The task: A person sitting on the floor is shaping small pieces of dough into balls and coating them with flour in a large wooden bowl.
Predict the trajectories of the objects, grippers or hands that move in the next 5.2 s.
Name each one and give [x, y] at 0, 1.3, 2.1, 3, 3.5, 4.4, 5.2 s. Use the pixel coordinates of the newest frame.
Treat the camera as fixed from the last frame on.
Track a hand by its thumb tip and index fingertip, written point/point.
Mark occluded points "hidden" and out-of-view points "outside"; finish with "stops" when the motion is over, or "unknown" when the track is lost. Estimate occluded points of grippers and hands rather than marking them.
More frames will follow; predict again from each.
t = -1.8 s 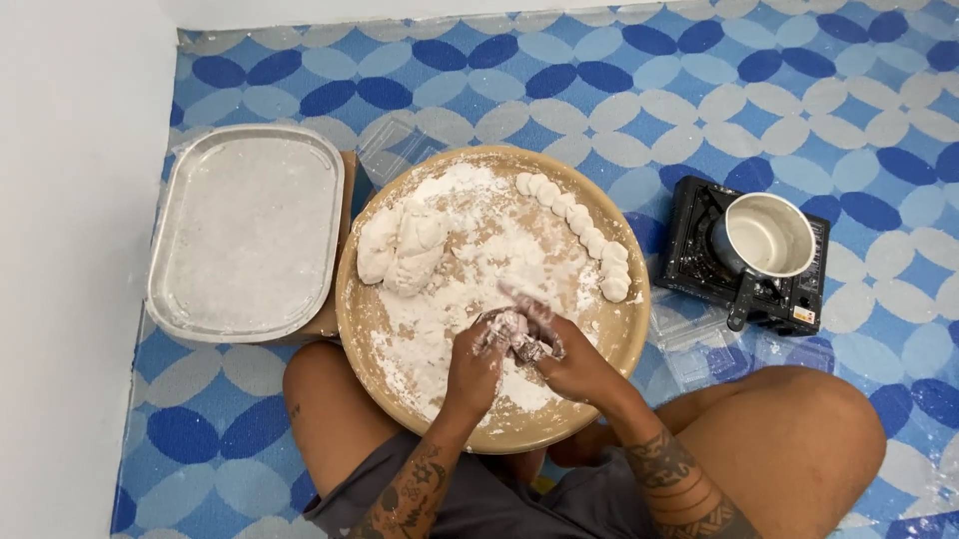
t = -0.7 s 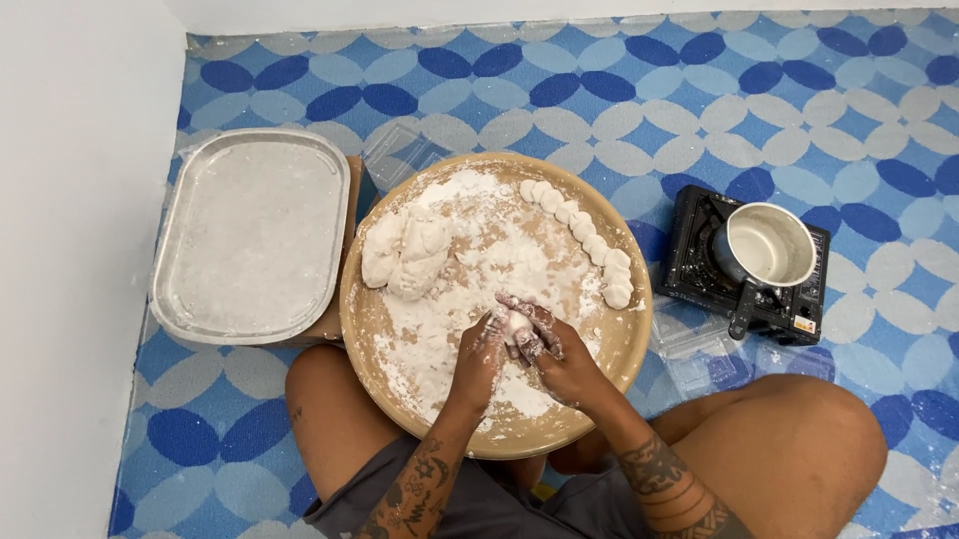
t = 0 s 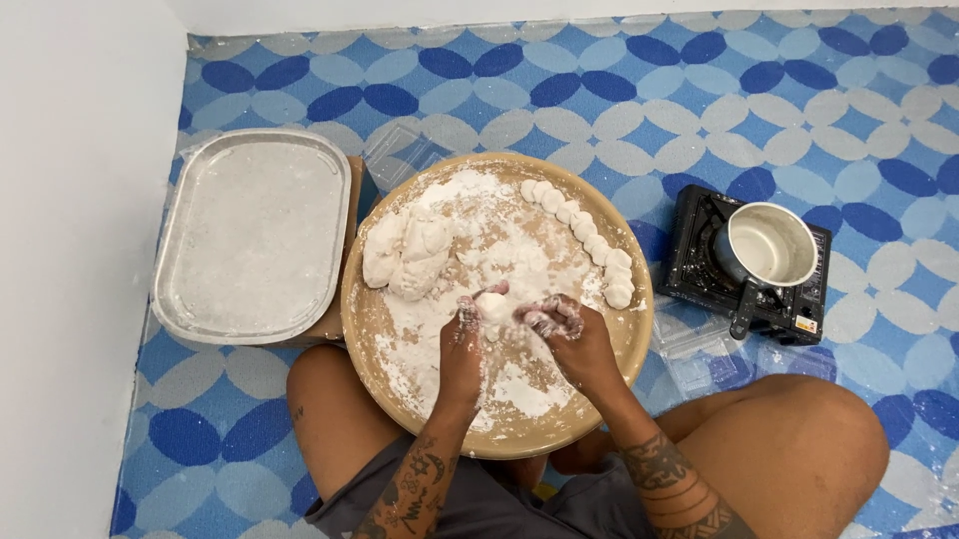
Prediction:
small white dough ball: [491, 307] [523, 315] [524, 315] [526, 314] [523, 310] [620, 309] [617, 315]
left hand: [464, 299]/[502, 288] [508, 310]/[525, 342] [494, 318]/[509, 333] [503, 323]/[513, 317] [509, 318]/[511, 312] [492, 346]/[483, 314] [457, 278]/[461, 255]
right hand: [534, 317]/[535, 306] [538, 316]/[517, 288] [528, 322]/[523, 293] [531, 326]/[528, 293] [534, 326]/[536, 287] [623, 322]/[621, 309] [560, 335]/[556, 309]

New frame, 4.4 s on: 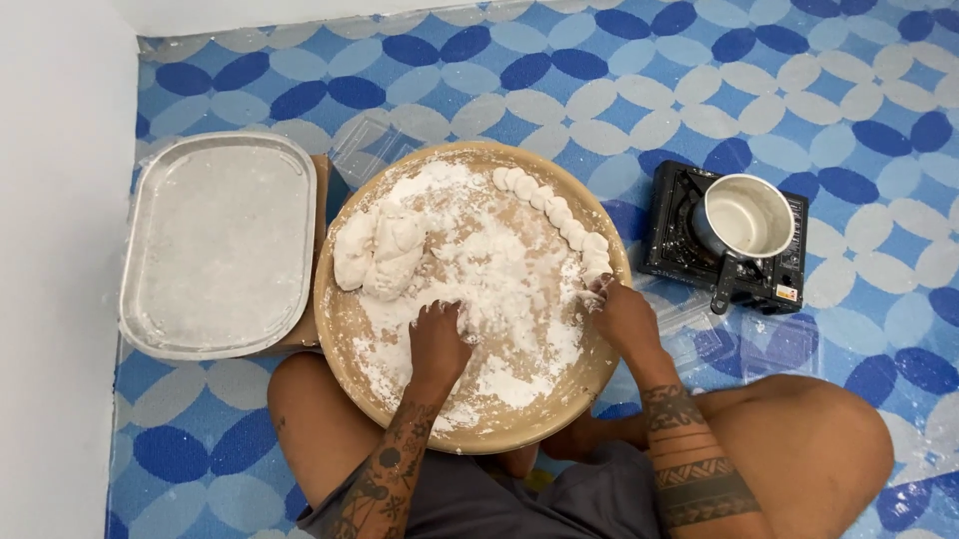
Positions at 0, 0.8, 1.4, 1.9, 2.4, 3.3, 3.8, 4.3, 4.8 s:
left hand: [467, 341]/[457, 310] [427, 275]/[429, 252] [434, 317]/[442, 294] [412, 337]/[408, 311] [400, 294]/[380, 276] [434, 346]/[439, 322] [405, 309]/[399, 292] [387, 248]/[370, 230] [364, 271]/[342, 248]
right hand: [598, 307]/[596, 294] [532, 326]/[528, 300] [499, 342]/[494, 321] [482, 323]/[473, 314] [474, 322]/[472, 314] [483, 334]/[479, 319] [482, 338]/[478, 319] [470, 329]/[472, 316] [464, 313]/[468, 303]

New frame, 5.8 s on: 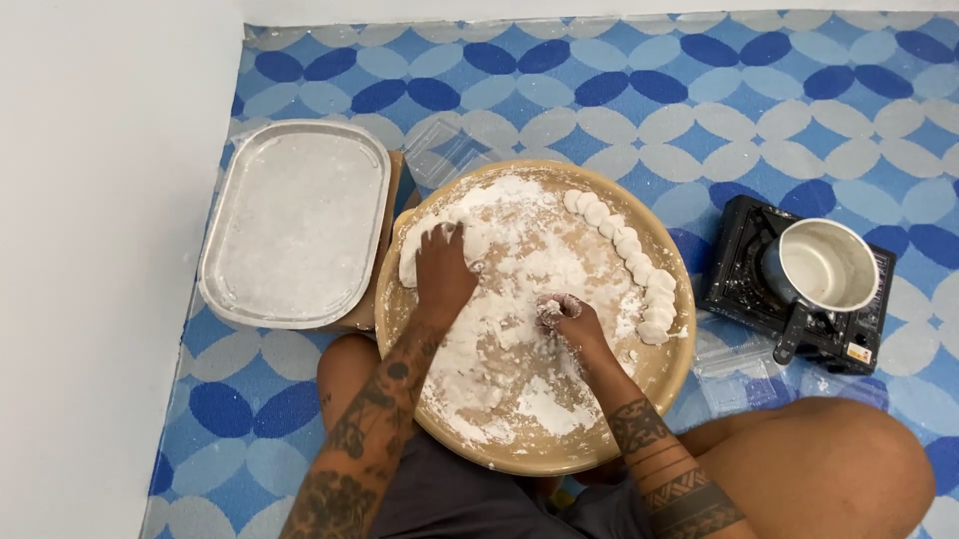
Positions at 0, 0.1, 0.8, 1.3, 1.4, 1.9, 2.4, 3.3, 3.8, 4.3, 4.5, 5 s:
small white dough ball: [551, 310] [553, 310] [555, 306] [540, 306] [539, 305] [538, 316] [540, 327] [538, 323] [535, 328] [550, 313] [536, 313] [552, 317]
left hand: [475, 272]/[458, 227] [464, 259]/[465, 231] [469, 267]/[456, 236] [459, 288]/[449, 266] [476, 298]/[468, 279] [538, 355]/[531, 313] [530, 347]/[532, 329] [526, 341]/[512, 312] [526, 346]/[532, 315] [468, 281]/[463, 265] [522, 322]/[510, 302] [545, 329]/[541, 316]
right hand: [542, 316]/[544, 302] [540, 320]/[542, 305] [548, 312]/[548, 299] [538, 305]/[537, 292] [540, 304]/[539, 291] [548, 330]/[546, 309] [554, 331]/[548, 320] [557, 335]/[547, 323] [548, 329]/[542, 337] [564, 315]/[558, 304] [545, 324]/[548, 302] [569, 322]/[567, 314]

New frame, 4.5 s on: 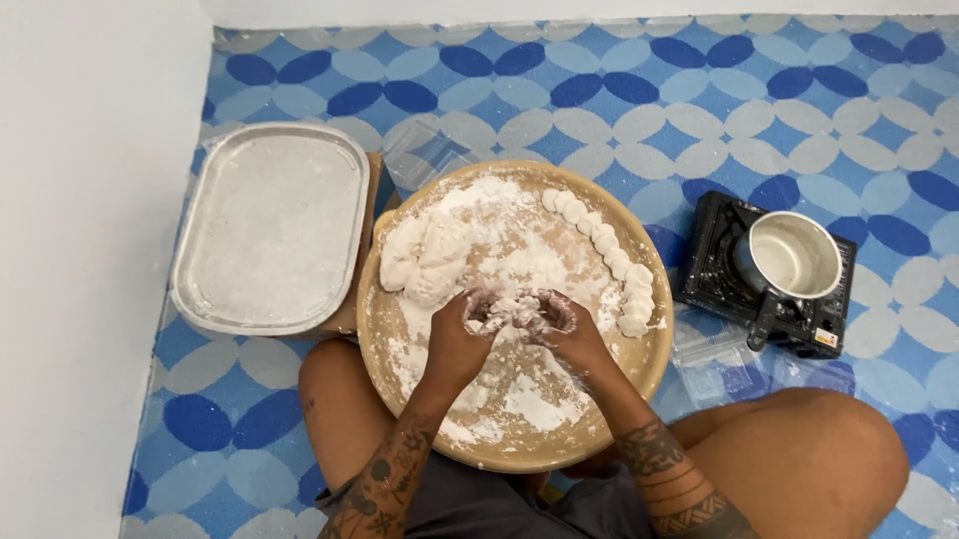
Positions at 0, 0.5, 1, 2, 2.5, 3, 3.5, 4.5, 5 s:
small white dough ball: [521, 310] [537, 313] [548, 312] [547, 322] [551, 312] [546, 322] [558, 309] [544, 316] [534, 316]
left hand: [508, 319]/[496, 300] [531, 324]/[527, 312] [416, 287]/[418, 269] [477, 329]/[467, 287] [456, 290]/[449, 283] [536, 341]/[528, 318] [417, 275]/[418, 265] [535, 340]/[537, 320] [543, 351]/[523, 312]
right hand: [531, 320]/[533, 299] [554, 318]/[552, 310] [545, 304]/[544, 301] [552, 311]/[545, 312] [550, 305]/[551, 300] [543, 330]/[542, 317] [567, 306]/[545, 299] [547, 329]/[542, 326] [559, 314]/[548, 305]

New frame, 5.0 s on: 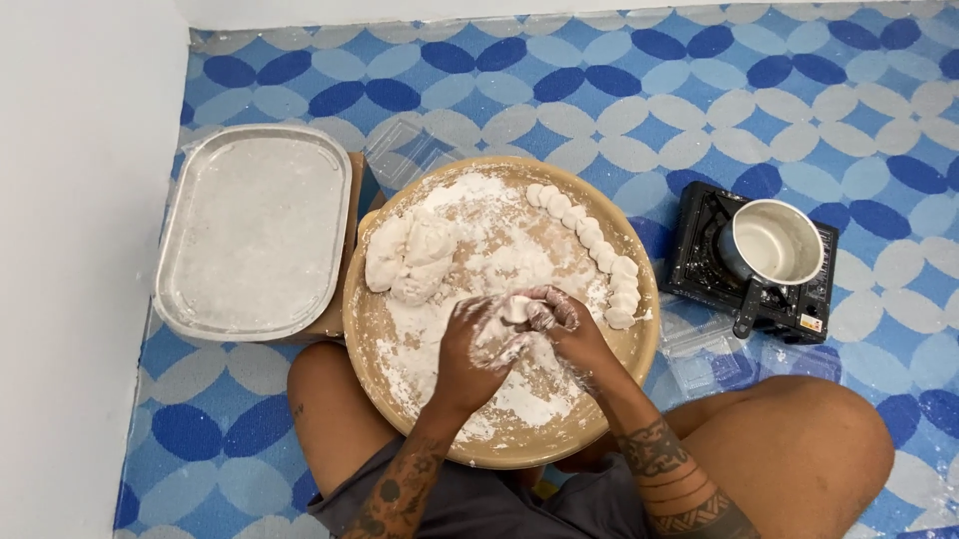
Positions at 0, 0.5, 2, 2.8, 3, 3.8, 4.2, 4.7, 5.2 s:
left hand: [526, 344]/[505, 306] [521, 342]/[512, 330] [501, 334]/[515, 323] [491, 333]/[501, 345] [503, 346]/[510, 337] [491, 325]/[504, 326] [502, 339]/[505, 325] [489, 335]/[494, 316] [501, 345]/[509, 335]
right hand: [542, 307]/[531, 298] [535, 318]/[522, 318] [534, 321]/[515, 306] [525, 321]/[508, 300] [537, 316]/[514, 308] [534, 319]/[518, 299] [523, 323]/[506, 305] [516, 333]/[517, 289] [512, 326]/[504, 296]

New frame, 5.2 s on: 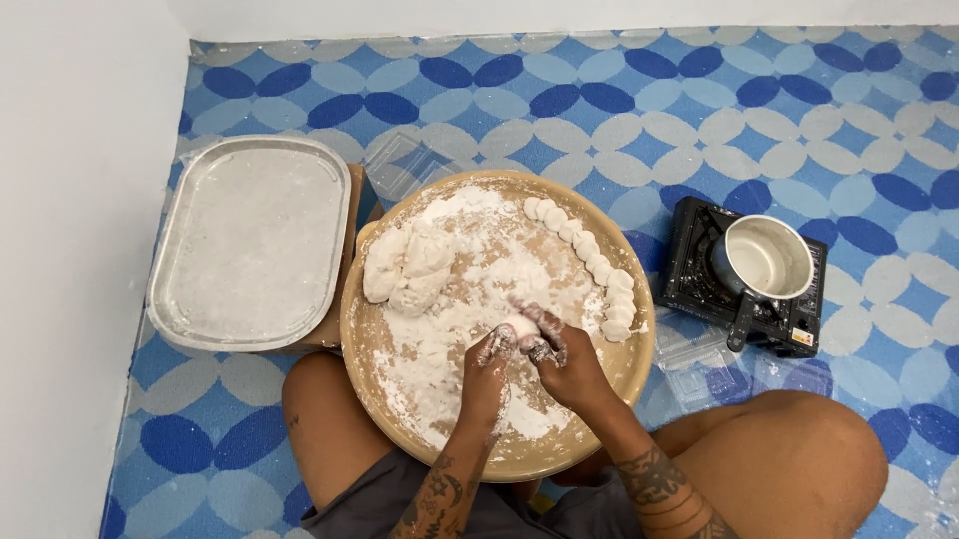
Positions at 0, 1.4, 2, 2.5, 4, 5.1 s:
left hand: [504, 353]/[512, 343] [501, 338]/[501, 321] [494, 325]/[508, 354] [514, 323]/[523, 352] [493, 323]/[507, 326] [511, 316]/[527, 326]

